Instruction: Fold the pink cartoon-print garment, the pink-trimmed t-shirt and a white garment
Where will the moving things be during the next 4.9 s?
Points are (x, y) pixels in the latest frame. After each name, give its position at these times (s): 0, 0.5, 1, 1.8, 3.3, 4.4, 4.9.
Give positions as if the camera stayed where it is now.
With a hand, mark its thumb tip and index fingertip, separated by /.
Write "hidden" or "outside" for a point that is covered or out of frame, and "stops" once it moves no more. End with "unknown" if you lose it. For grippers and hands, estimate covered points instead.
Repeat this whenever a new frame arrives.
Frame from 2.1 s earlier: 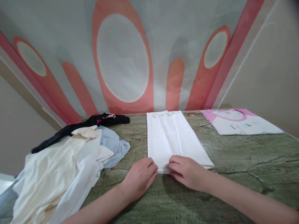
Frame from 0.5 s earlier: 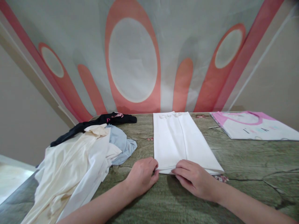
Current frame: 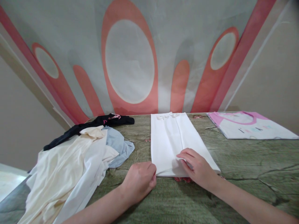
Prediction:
left hand: (152, 174)/(152, 176) (165, 167)/(164, 163) (175, 165)/(173, 165) (174, 166)/(172, 165) (177, 179)/(181, 156) (157, 171)/(160, 168) (169, 187)/(170, 184)
right hand: (184, 161)/(177, 158) (192, 152)/(192, 154) (189, 162)/(184, 161) (193, 165)/(186, 162) (195, 149)/(189, 145) (207, 161)/(197, 156) (224, 171)/(215, 175)

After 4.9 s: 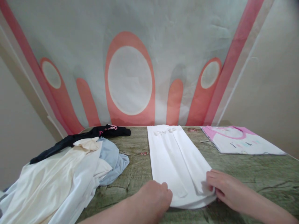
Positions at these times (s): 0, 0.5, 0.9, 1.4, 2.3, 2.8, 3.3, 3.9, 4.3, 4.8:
white garment with ruffled sleeves: (175, 157) (184, 161) (182, 161) (167, 166) (166, 173) (167, 167) (169, 164) stops
left hand: (165, 210)/(166, 205) (172, 171)/(173, 159) (165, 168)/(163, 150) (146, 158)/(150, 147) (155, 160)/(156, 149) (158, 137)/(155, 130) (173, 136)/(173, 132) (178, 139)/(175, 132) stops
right hand: (221, 191)/(213, 195) (227, 192)/(216, 179) (196, 185)/(190, 166) (188, 193)/(179, 177) (183, 169)/(179, 163) (174, 137)/(175, 131) (182, 127)/(179, 125) (180, 125)/(182, 127) (180, 126)/(181, 125) (177, 129)/(174, 129)

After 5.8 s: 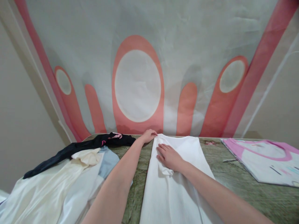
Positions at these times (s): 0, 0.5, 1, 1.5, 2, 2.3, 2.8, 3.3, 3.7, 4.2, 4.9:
white garment with ruffled sleeves: (180, 185) (180, 186) (180, 186) (180, 187) (180, 186) (181, 188) (180, 187) (183, 192) (185, 197) stops
left hand: (154, 136)/(157, 136) (155, 136)/(156, 136) (156, 134)/(157, 135) (159, 142)/(160, 138) (160, 146)/(161, 139) (166, 152)/(164, 144) (171, 167)/(168, 154) (183, 177)/(187, 164) (193, 193)/(196, 182) (189, 183)/(193, 179) (189, 180)/(193, 177)
right hand: (158, 156)/(157, 148) (159, 156)/(157, 148) (159, 156)/(157, 148) (159, 156)/(158, 148) (168, 146)/(165, 143) (173, 145)/(172, 141) (181, 158)/(185, 159) (197, 164)/(192, 165) (211, 190)/(194, 176) (204, 176)/(197, 174) (205, 170)/(204, 172)

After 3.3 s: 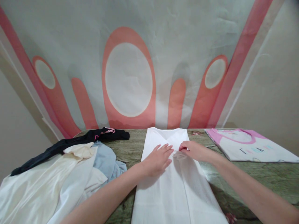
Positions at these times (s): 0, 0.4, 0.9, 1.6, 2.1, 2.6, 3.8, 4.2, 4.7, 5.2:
left hand: (171, 161)/(175, 151) (179, 173)/(182, 164) (176, 166)/(180, 162) (176, 164)/(180, 161) (179, 161)/(180, 160) (177, 159)/(178, 160) (173, 154)/(170, 148) (165, 147)/(164, 148) (159, 139)/(158, 141) (162, 141)/(160, 142)
right hand: (184, 151)/(179, 152) (194, 170)/(181, 160) (188, 160)/(183, 159) (189, 155)/(189, 156) (189, 153)/(189, 156) (188, 154)/(187, 158) (190, 156)/(183, 157) (175, 151)/(173, 150) (171, 147)/(170, 147) (175, 145)/(170, 145)

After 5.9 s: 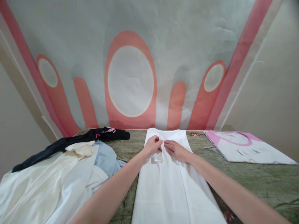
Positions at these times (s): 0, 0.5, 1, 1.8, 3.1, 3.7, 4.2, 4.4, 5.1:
left hand: (163, 142)/(161, 143) (166, 143)/(162, 144) (169, 145)/(169, 146) (151, 141)/(156, 137) unknown
right hand: (168, 150)/(162, 145) (176, 147)/(171, 142) (174, 172)/(171, 155) (171, 143)/(172, 145) (176, 146)/(172, 147) (175, 159)/(176, 158) (166, 159)/(163, 160) (166, 158)/(164, 160) (168, 158)/(168, 160)

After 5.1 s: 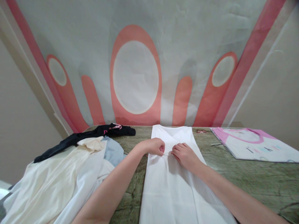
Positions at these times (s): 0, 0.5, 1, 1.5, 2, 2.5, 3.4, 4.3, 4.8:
white garment with ruffled sleeves: (177, 172) (177, 172) (177, 172) (177, 172) (177, 172) (176, 165) (181, 174) (183, 175) (186, 181)
left hand: (160, 154)/(163, 153) (161, 157)/(161, 154) (163, 155)/(164, 153) (161, 143)/(164, 142) (169, 147)/(167, 138) (168, 139)/(166, 134) (174, 169)/(172, 154) (174, 178)/(174, 162) (176, 200)/(182, 185)
right hand: (174, 153)/(174, 156) (177, 159)/(168, 159) (177, 157)/(169, 157) (175, 160)/(169, 164) (188, 146)/(188, 139) (186, 140)/(186, 134) (192, 165)/(187, 151) (195, 168)/(190, 153) (195, 184)/(190, 165)

